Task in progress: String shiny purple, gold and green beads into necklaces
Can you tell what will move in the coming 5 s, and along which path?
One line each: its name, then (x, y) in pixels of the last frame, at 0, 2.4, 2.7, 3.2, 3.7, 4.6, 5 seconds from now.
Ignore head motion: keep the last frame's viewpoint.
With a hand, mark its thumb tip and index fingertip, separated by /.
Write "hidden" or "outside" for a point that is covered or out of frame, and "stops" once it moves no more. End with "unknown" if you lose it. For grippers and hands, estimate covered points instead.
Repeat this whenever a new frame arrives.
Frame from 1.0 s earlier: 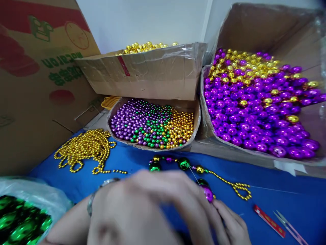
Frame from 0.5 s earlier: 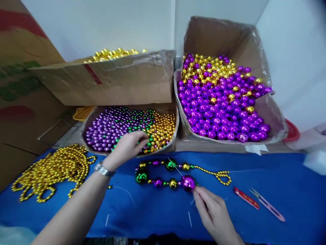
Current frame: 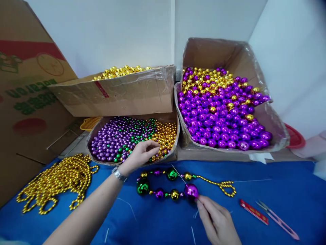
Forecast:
long beading needle: (181, 177) (209, 154) (203, 157) (199, 163) (197, 163) (192, 170) (191, 169)
large purple bead: (192, 193) (220, 173) (216, 175) (210, 175) (210, 179) (204, 185) (203, 185)
small green bead: hidden (214, 162) (209, 164) (202, 166) (202, 168) (196, 174) (195, 173)
medium gold bead: hidden (204, 129) (195, 142) (199, 154) (189, 150) (185, 153) (186, 154)
left hand: (160, 150)/(161, 150) (204, 125)/(206, 123) (197, 144)/(197, 135) (203, 160)/(206, 148) (190, 149)/(191, 143) (184, 148)/(185, 147) (186, 149)/(184, 147)
right hand: (200, 206)/(194, 203) (228, 186)/(221, 181) (226, 190)/(218, 183) (223, 190)/(214, 183) (222, 192)/(213, 186) (216, 198)/(207, 195) (214, 198)/(206, 193)

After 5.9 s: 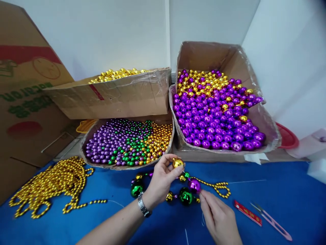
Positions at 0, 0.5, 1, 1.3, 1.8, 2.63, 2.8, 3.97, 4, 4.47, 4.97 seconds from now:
long beading needle: hidden hidden hidden hidden (177, 162) (170, 169) (170, 169) (221, 183) (220, 181) (266, 162) outside
partly strung multicolor necklace: (171, 192) (171, 192) (171, 192) (171, 192) (171, 192) (171, 192) (171, 192) (171, 192) (171, 192) (170, 186) (164, 188)
large purple bead: (194, 186) (193, 186) (190, 187) (192, 191) (195, 189) (190, 194) (191, 193) (212, 217) (212, 215) (199, 205) (190, 198)
small green bead: (186, 176) (185, 176) (183, 177) (185, 181) (189, 179) (182, 183) (182, 182) hidden hidden hidden (196, 198)
medium gold bead: (178, 165) (177, 165) (175, 170) (176, 174) (182, 170) (174, 176) (175, 175) (212, 206) (212, 205) (218, 207) (204, 197)
small purple bead: hidden hidden hidden hidden hidden (164, 158) (166, 160) hidden hidden (220, 209) (215, 197)
left hand: (182, 167)/(177, 159) (182, 169)/(176, 159) (180, 172)/(172, 161) (179, 181)/(178, 164) (145, 157)/(144, 159) (163, 158)/(163, 153) (164, 159)/(164, 155) (226, 172)/(224, 172) (227, 169)/(225, 170) (226, 224)/(225, 201) (190, 203)/(194, 193)
right hand: (203, 201)/(197, 193) (204, 201)/(198, 194) (200, 200)/(196, 189) (199, 198)/(197, 184) (204, 197)/(199, 182) (199, 202)/(194, 186) (200, 202)/(195, 185) (224, 202)/(213, 195) (224, 202)/(214, 197) (263, 205)/(253, 183) (318, 196)/(311, 186)

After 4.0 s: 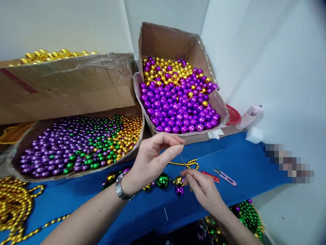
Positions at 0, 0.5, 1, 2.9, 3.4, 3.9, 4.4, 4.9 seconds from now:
long beading needle: (182, 159) (212, 135) (249, 139) (172, 154) (131, 191) (141, 180) (142, 181) (145, 184)
partly strung multicolor necklace: (159, 181) (143, 178) (139, 181) (127, 184) stops
large purple bead: (179, 190) (171, 186) (165, 183) (142, 190) stops
small green bead: hidden hidden (171, 180) (151, 187) stops
medium gold bead: (179, 182) (187, 182) (177, 178) (157, 184) stops
small purple bead: hidden (188, 183) (185, 175) (165, 183) stops
large green bead: hidden hidden hidden hidden (31, 200) (111, 169) (115, 169) (127, 177)
left hand: (181, 147)/(180, 148) (192, 193)/(192, 175) (165, 187)/(168, 177) unknown
right hand: (188, 176)/(180, 175) (211, 168)/(204, 154) (245, 152)/(242, 147) (177, 175)/(174, 168) (154, 208)/(146, 203) (161, 199)/(154, 193) (162, 196)/(154, 191) (161, 195)/(153, 191)

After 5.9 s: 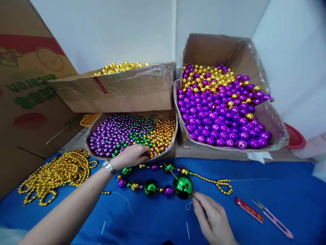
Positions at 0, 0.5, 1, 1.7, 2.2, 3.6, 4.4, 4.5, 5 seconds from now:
long beading needle: (172, 173) (168, 171) (170, 172) (172, 173) (189, 161) hidden (208, 159) (206, 158) (199, 161)
large green bead: (183, 186) (179, 185) (179, 185) (180, 184) (199, 183) hidden (218, 181) (216, 180) (210, 183)
small gold bead: hidden (157, 156) (160, 159) (165, 163) (193, 169) hidden (212, 165) (209, 164) (202, 168)
medium gold bead: hidden hidden hidden hidden hidden hidden (210, 139) (205, 143) (196, 150)
left hand: (149, 157)/(150, 158) (156, 155)/(159, 151) (159, 158)/(160, 153) (165, 162)/(166, 159) (192, 146)/(194, 147) (249, 116)/(249, 113) (205, 135)/(210, 133) (201, 138)/(208, 137) (197, 149)/(198, 142)
right hand: (196, 203)/(189, 196) (193, 202)/(185, 196) (194, 202)/(186, 196) (193, 200)/(186, 195) (205, 194)/(201, 200) unknown

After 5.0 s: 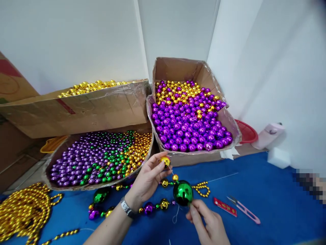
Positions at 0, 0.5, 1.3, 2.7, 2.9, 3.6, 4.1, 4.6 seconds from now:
long beading needle: (172, 172) (168, 174) hidden (175, 184) (176, 183) (183, 181) (184, 168) (271, 140)
partly strung multicolor necklace: (150, 203) (150, 203) (150, 203) (150, 203) (150, 203) (150, 203) (136, 198) (134, 195)
large purple bead: (149, 208) (149, 208) (149, 208) hidden hidden hidden hidden (150, 199)
large green bead: (183, 193) (180, 195) (180, 196) (184, 199) (187, 203) (189, 202) hidden hidden
small gold bead: (175, 178) (172, 181) (172, 182) (176, 187) (182, 195) hidden hidden hidden
medium gold bead: (165, 162) (161, 164) (166, 173) hidden (173, 189) (170, 177) (185, 214) hidden
left hand: (165, 161)/(167, 153) (159, 160)/(163, 155) (169, 177)/(163, 162) (174, 181)/(176, 183) (179, 188)/(181, 189) (178, 176)/(180, 173) (197, 233)/(205, 220) (182, 218)/(191, 213)
right hand: (193, 208)/(188, 213) (190, 211)/(185, 215) (189, 211)/(186, 211) (193, 204)/(191, 194) (196, 207)/(191, 198) (194, 192)/(187, 191) (195, 187)/(189, 186) (256, 167)/(250, 161)

